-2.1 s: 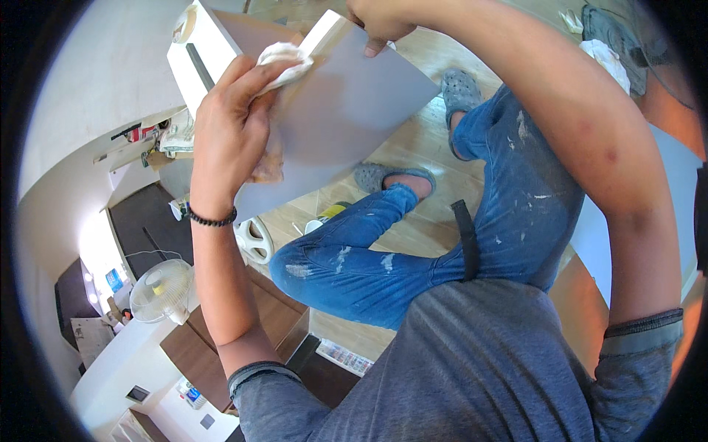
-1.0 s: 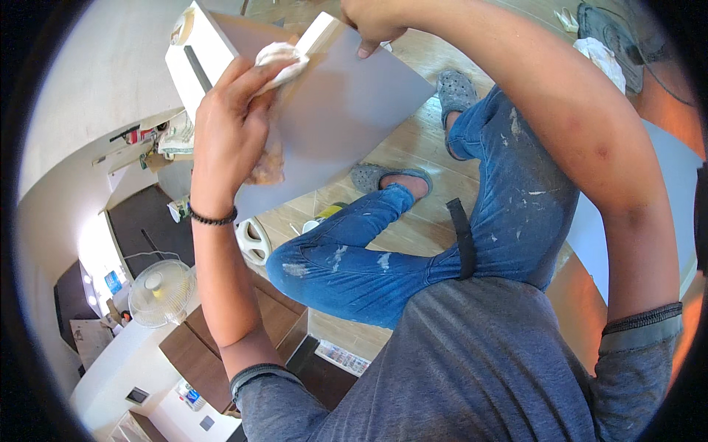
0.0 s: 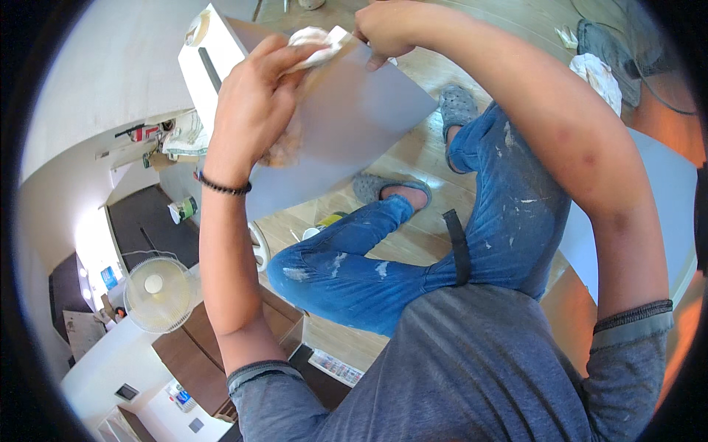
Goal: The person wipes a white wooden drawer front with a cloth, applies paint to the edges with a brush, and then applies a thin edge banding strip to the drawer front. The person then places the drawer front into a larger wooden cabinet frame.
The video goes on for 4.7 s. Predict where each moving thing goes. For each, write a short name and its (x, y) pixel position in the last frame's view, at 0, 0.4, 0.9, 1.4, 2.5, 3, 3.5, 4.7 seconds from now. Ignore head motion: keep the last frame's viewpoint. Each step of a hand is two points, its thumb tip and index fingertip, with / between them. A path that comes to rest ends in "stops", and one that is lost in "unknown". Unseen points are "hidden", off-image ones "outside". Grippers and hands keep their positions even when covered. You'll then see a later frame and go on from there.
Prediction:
stained white cloth: (312, 49) (318, 44) (289, 163) (283, 202) (326, 198) (320, 217) (334, 224) (412, 41)
left hand: (299, 69)/(320, 52) (301, 70)/(326, 52) (285, 140)/(278, 101) (265, 189)/(252, 161) (311, 212)/(286, 186) (315, 224)/(285, 217) (314, 216)/(292, 210) (319, 194)/(305, 175)
right hand: (376, 69)/(381, 44) (378, 65)/(378, 45) (385, 68)/(383, 49) (332, 50)/(332, 40) (343, 206)/(318, 156) (326, 224)/(304, 181) (329, 212)/(311, 182) (350, 15)/outside

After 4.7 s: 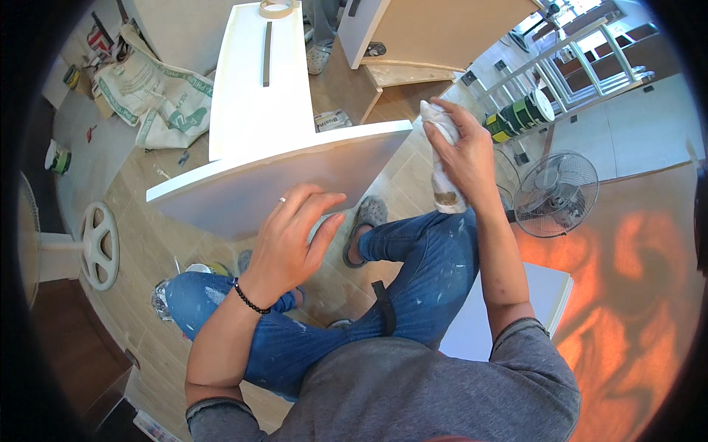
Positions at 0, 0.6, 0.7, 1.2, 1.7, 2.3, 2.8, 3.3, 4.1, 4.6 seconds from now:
stained white cloth: (444, 160) (337, 153) (384, 136) (255, 178) (443, 175) (262, 161) (444, 179) (347, 137) (328, 140) hidden
left hand: (338, 220)/(340, 199) (337, 226)/(337, 209) (340, 231)/(338, 215) (336, 242)/(334, 223) (336, 258)/(333, 238) (336, 260)/(329, 242) stops
right hand: (429, 126)/(435, 109) (336, 156)/(336, 138) (369, 135)/(370, 119) (265, 186)/(262, 168) (424, 138)/(424, 126) (274, 170)/(273, 158) (425, 138)/(428, 125) (355, 145)/(352, 134) (347, 147)/(340, 140) (358, 144)/(348, 140)

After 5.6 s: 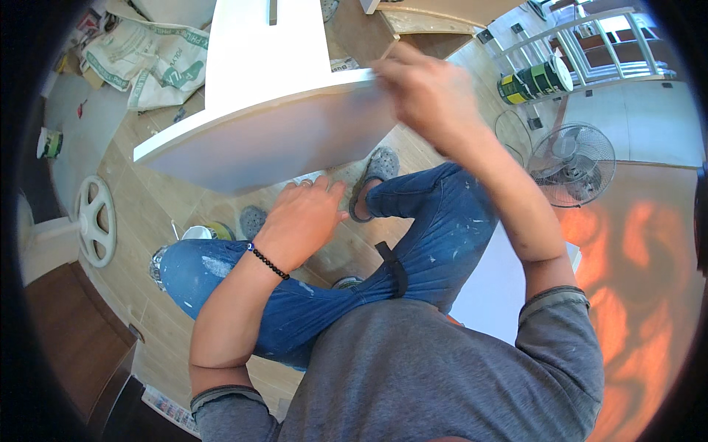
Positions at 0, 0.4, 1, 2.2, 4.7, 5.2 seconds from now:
thin red paintbrush: (174, 230) (174, 230) (174, 230) (174, 230) (192, 291) (183, 295)
left hand: (342, 216)/(338, 188) (349, 215)/(347, 187) (354, 211)/(351, 185) (127, 300)/(129, 280) (193, 304)/(186, 310) (182, 307)/(177, 306)
right hand: (392, 80)/(384, 73) (329, 93)/(322, 86) (328, 91)/(311, 79) (500, 79)/(483, 63) unknown

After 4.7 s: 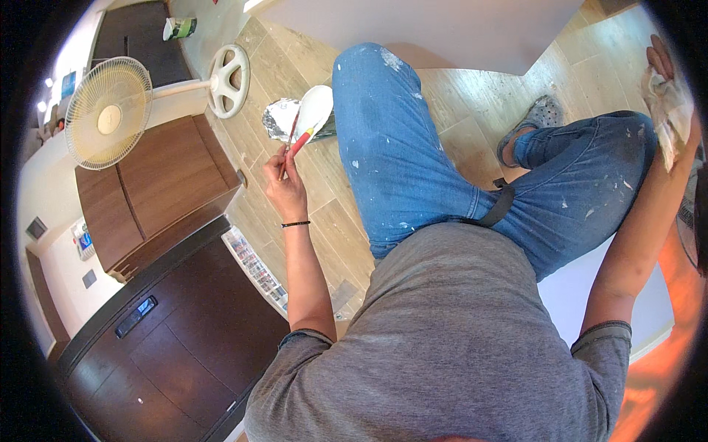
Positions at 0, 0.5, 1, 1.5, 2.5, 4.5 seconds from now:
thin red paintbrush: (290, 139) (280, 142) (302, 130) (314, 113) (277, 143) outside
left hand: (289, 153)/(281, 157) (276, 153)/(273, 152) (300, 134)/(299, 132) (310, 114)/(310, 114) (271, 157)/(267, 151) outside

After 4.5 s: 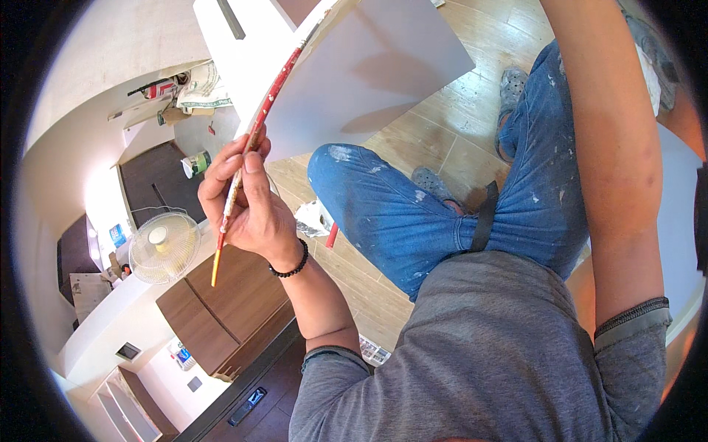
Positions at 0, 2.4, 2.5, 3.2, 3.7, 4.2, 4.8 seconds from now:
thin red paintbrush: (253, 138) (266, 116) (265, 118) (264, 115) (230, 233) (302, 275) (331, 242)
left hand: (245, 160)/(233, 158) (260, 132)/(250, 124) (258, 135)/(248, 128) (262, 127)/(252, 117) (236, 256)/(230, 251) (302, 272)/(303, 266) (335, 236)/(332, 233)

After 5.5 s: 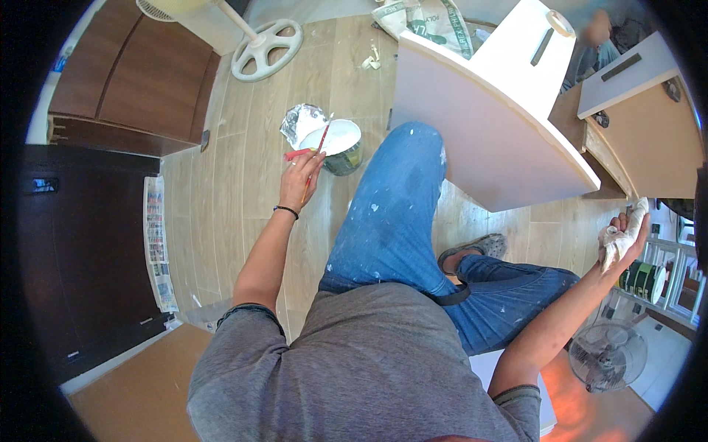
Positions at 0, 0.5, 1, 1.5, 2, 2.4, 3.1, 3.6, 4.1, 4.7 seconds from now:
stained white cloth: (621, 236) (600, 221) (595, 226) (598, 230) (597, 239) (593, 234) (598, 240) (605, 211) (586, 230) (510, 182)
thin red paintbrush: (316, 155) (323, 145) (332, 144) stops
left hand: (320, 166)/(324, 155) (307, 168)/(322, 153) (314, 144)/(321, 123) (402, 75)/(386, 73) (403, 70)/(396, 67) (407, 70)/(402, 68) (406, 72)/(401, 70) (405, 71)/(403, 69) (407, 72)/(402, 67) (455, 112)/(440, 88)
right hand: (645, 218)/(636, 199) (624, 189)/(623, 184) (609, 185)/(614, 184) (601, 184)/(604, 178) (601, 187)/(599, 183) (590, 173)/(589, 168) (595, 181)/(593, 175) (605, 156)/(605, 148) (584, 172)/(587, 166) (525, 142)/(524, 125)

